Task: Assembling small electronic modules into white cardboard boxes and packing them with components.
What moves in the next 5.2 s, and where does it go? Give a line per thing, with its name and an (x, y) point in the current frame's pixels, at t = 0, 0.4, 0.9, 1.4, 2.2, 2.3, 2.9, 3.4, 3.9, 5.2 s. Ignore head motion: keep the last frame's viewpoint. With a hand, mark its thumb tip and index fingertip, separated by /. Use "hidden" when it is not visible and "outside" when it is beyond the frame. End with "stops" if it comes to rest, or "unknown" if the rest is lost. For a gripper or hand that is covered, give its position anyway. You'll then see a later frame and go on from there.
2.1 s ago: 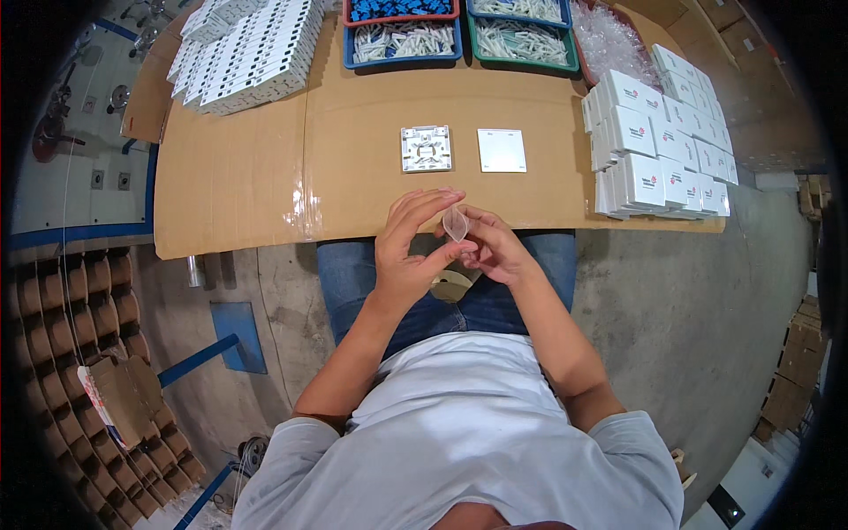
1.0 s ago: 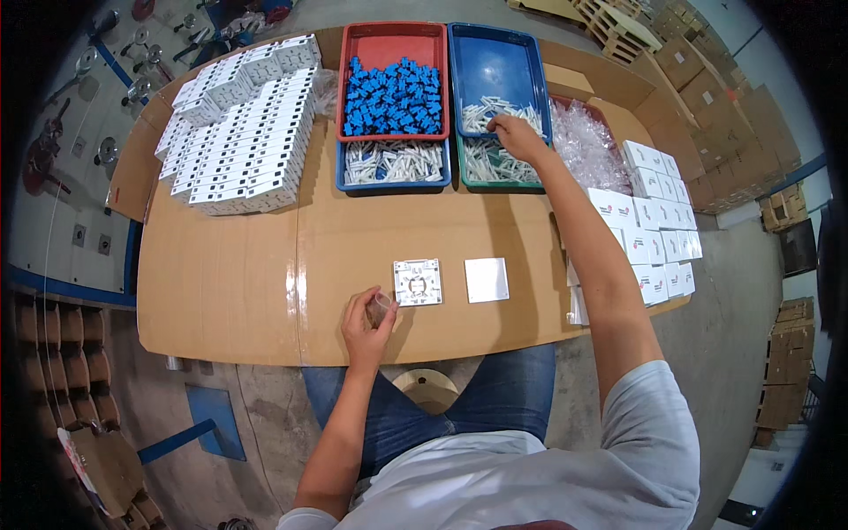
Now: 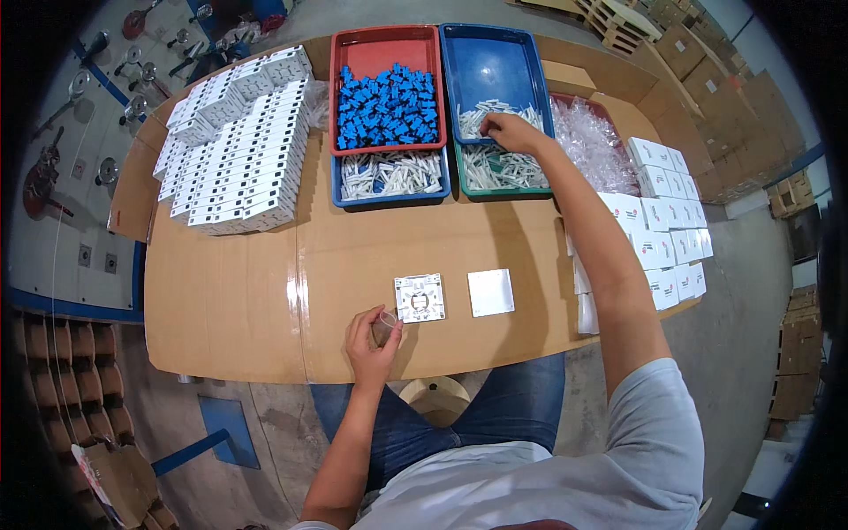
small clear plastic bag: (384, 326) (382, 327) (382, 327) (382, 326) (384, 319) (384, 320) (383, 318) (377, 318) (374, 315) (368, 320)
small white plastic pin: hidden hidden hidden (496, 119) (411, 294) (409, 305) (389, 303) hidden hidden hidden
small white plastic pin: hidden hidden hidden hidden hidden hidden (400, 311) (440, 253) (500, 185) hidden
left hand: (396, 324)/(381, 309) (396, 325)/(381, 311) (396, 325)/(381, 310) (396, 324)/(381, 311) (400, 317)/(382, 300) (401, 317)/(383, 300) (397, 316)/(381, 299) (393, 314)/(377, 299) (391, 311)/(372, 297) (376, 313)/(371, 301)
right hand: (490, 128)/(483, 125) (487, 138)/(480, 134) (483, 139)/(479, 133) (491, 117)/(491, 113) (414, 282)/(412, 276) (401, 296)/(402, 291) (388, 300)/(392, 290) (440, 241)/(439, 236) (501, 174)/(500, 166) (420, 253)/(415, 249)

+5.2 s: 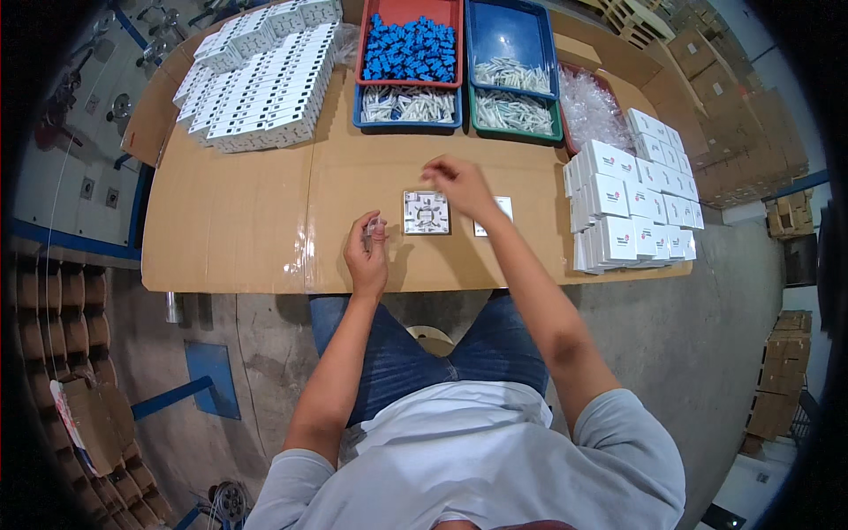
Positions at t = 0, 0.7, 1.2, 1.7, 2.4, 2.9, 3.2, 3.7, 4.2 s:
small clear plastic bag: (374, 232) (372, 231) (377, 226) (381, 248) (388, 241) (384, 224) stops
small white plastic pin: hidden hidden (505, 102) (392, 220) (396, 228) hidden hidden hidden hidden
small white plastic pin: hidden hidden hidden hidden hidden hidden (429, 109) (435, 99) (418, 150)
left hand: (382, 225)/(378, 215) (367, 231)/(374, 212) (370, 224)/(377, 208) (362, 236)/(391, 229) (371, 225)/(396, 222) (369, 210)/(400, 208) stops
right hand: (430, 173)/(425, 171) (485, 118)/(484, 114) (507, 103)/(505, 97) (403, 219)/(402, 212) (398, 222)/(398, 219) (442, 109)/(437, 108) (430, 115)/(430, 111) (430, 102)/(433, 97) (421, 135)/(419, 142)

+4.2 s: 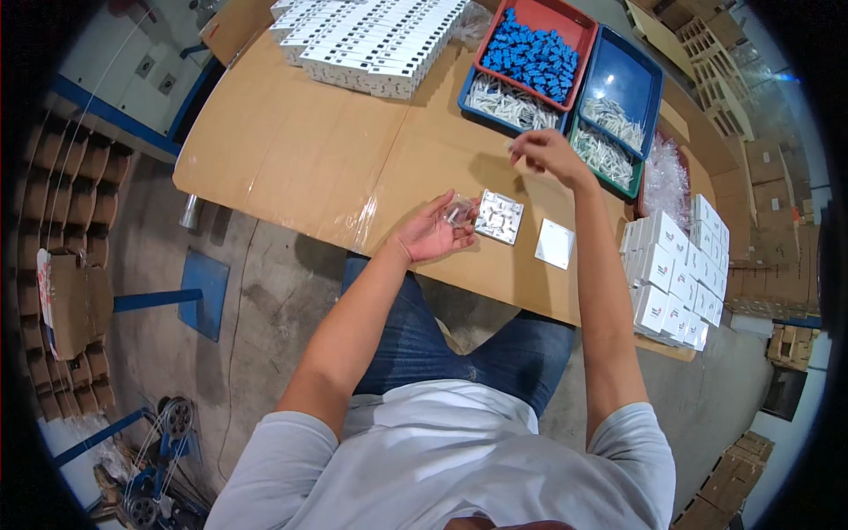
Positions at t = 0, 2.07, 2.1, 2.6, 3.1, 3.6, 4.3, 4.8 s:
small clear plastic bag: (457, 212) (448, 217) (449, 217) (448, 218) (453, 216) (456, 219) (458, 214) (444, 225)
small white plastic pin: hidden hidden hidden (646, 137) (627, 140) (630, 132) (471, 200) hidden
left hand: (448, 189)/(477, 200) (440, 195)/(468, 207) (440, 195)/(468, 208) (441, 195)/(466, 205) (447, 195)/(473, 203) (448, 197)/(474, 208) (448, 195)/(473, 206) (440, 196)/(465, 215)
right hand: (520, 143)/(515, 148) (631, 144)/(632, 142) (629, 143)/(631, 142) (653, 131)/(652, 129) (631, 141)/(630, 135) (631, 129)/(633, 128) (475, 196)/(477, 191) (525, 181)/(525, 181)

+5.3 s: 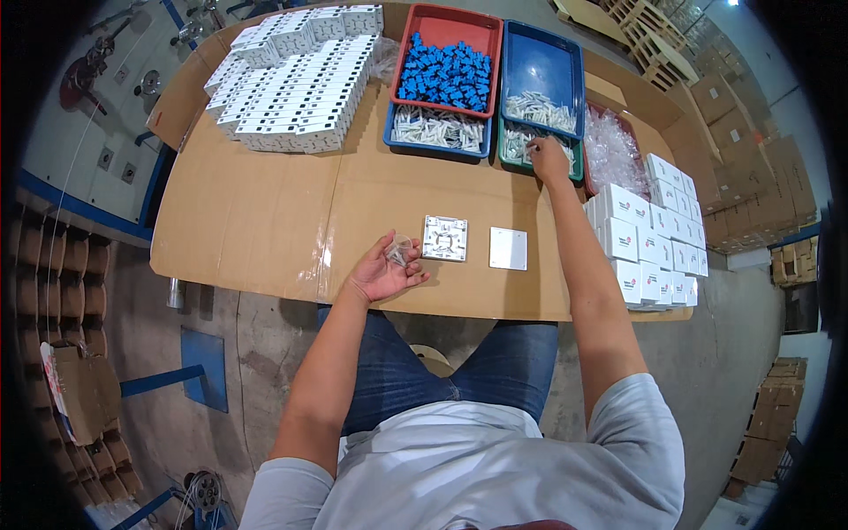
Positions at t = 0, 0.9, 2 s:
small clear plastic bag: (399, 252) (411, 247) (454, 276)
small white plastic pin: (533, 147) (426, 240) hidden
left hand: (390, 229)/(417, 240) (397, 228)/(425, 236) (447, 273)/(453, 265)
right hand: (532, 150)/(530, 143) (427, 241)/(428, 234) (481, 275)/(479, 259)

